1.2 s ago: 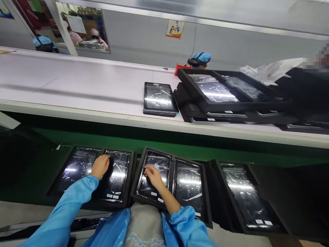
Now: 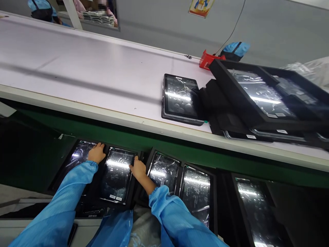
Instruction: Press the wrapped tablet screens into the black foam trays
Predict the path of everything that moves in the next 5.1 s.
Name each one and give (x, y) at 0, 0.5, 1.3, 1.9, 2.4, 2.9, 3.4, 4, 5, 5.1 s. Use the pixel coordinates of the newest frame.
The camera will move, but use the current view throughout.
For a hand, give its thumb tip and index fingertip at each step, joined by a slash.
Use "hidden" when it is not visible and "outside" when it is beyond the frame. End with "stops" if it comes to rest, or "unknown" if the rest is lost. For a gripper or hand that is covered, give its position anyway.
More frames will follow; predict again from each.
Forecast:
black foam tray with two tablets: (99, 174) (99, 174) (99, 174) (99, 174) (99, 174) (99, 174) (99, 174) (98, 173) (120, 170) (146, 176)
left hand: (101, 151)/(104, 147) (101, 152)/(103, 147) (101, 151)/(103, 147) (101, 152)/(103, 146) (101, 151)/(103, 146) (101, 151)/(103, 147) (101, 151)/(103, 146) (74, 159)/(70, 154) (80, 176)/(78, 171) (97, 181)/(96, 173)
right hand: (131, 166)/(136, 158) (131, 166)/(135, 159) (131, 165)/(135, 159) (131, 165)/(134, 159) (131, 165)/(134, 159) (131, 165)/(134, 159) (130, 165)/(134, 158) (135, 170)/(139, 160) (163, 163)/(167, 151) (186, 167)/(190, 157)

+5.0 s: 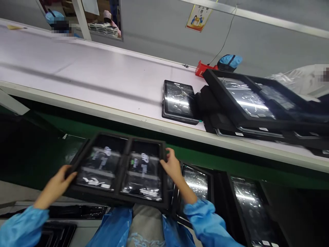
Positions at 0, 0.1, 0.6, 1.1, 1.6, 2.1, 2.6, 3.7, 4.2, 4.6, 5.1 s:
black foam tray with two tablets: (122, 168) (147, 175) (183, 192) (184, 188) stops
left hand: (85, 172)/(83, 168) (101, 177)/(100, 170) (143, 197)/(147, 185) (133, 184)/(136, 180) (106, 153)/(106, 148) (107, 153)/(111, 150) stops
right hand: (163, 161)/(167, 150) (184, 165)/(188, 156) (228, 196)/(228, 187) (137, 169)/(137, 163) (133, 165)/(138, 162) (134, 164)/(137, 159) (134, 162)/(137, 158) stops

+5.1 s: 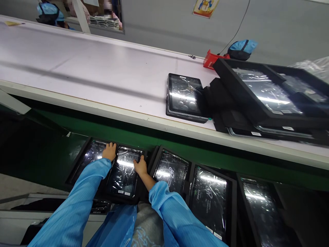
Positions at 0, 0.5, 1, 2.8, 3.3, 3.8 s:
black foam tray with two tablets: (109, 169) (109, 169) (108, 170) (198, 189) stops
left hand: (112, 151)/(115, 146) (112, 151)/(115, 146) (77, 166)/(73, 167) (154, 195)/(145, 173) (154, 198)/(146, 177) (109, 155)/(111, 150)
right hand: (135, 160)/(140, 157) (135, 161)/(141, 157) (139, 165)/(147, 156) (232, 193)/(250, 193) unknown

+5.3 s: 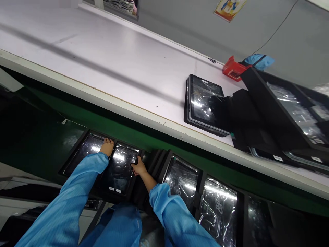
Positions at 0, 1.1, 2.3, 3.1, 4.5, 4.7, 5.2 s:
black foam tray with two tablets: (106, 165) (106, 165) (106, 165) (106, 165) (94, 157) (125, 161) (213, 215)
left hand: (109, 145)/(110, 140) (108, 145)/(110, 140) (109, 145)/(110, 140) (108, 146)/(111, 141) (35, 162)/(30, 160) unknown
right hand: (132, 165)/(137, 157) (131, 165)/(136, 157) (131, 164)/(136, 157) (131, 164)/(136, 156) (139, 145)/(144, 146) (170, 160)/(174, 159) (265, 231)/(274, 237)

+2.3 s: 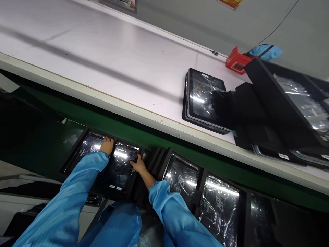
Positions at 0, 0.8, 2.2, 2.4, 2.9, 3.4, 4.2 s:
black foam tray with two tablets: (107, 163) (107, 163) (93, 156) (124, 159) (213, 212) (215, 202) (215, 202)
left hand: (108, 144)/(110, 139) (108, 144)/(111, 140) (35, 161)/(31, 160) unknown
right hand: (131, 162)/(137, 155) (131, 162)/(136, 154) (139, 144)/(143, 144) (170, 158)/(174, 156) (268, 230)/(277, 235) (160, 169)/(160, 159) (131, 162)/(137, 159)

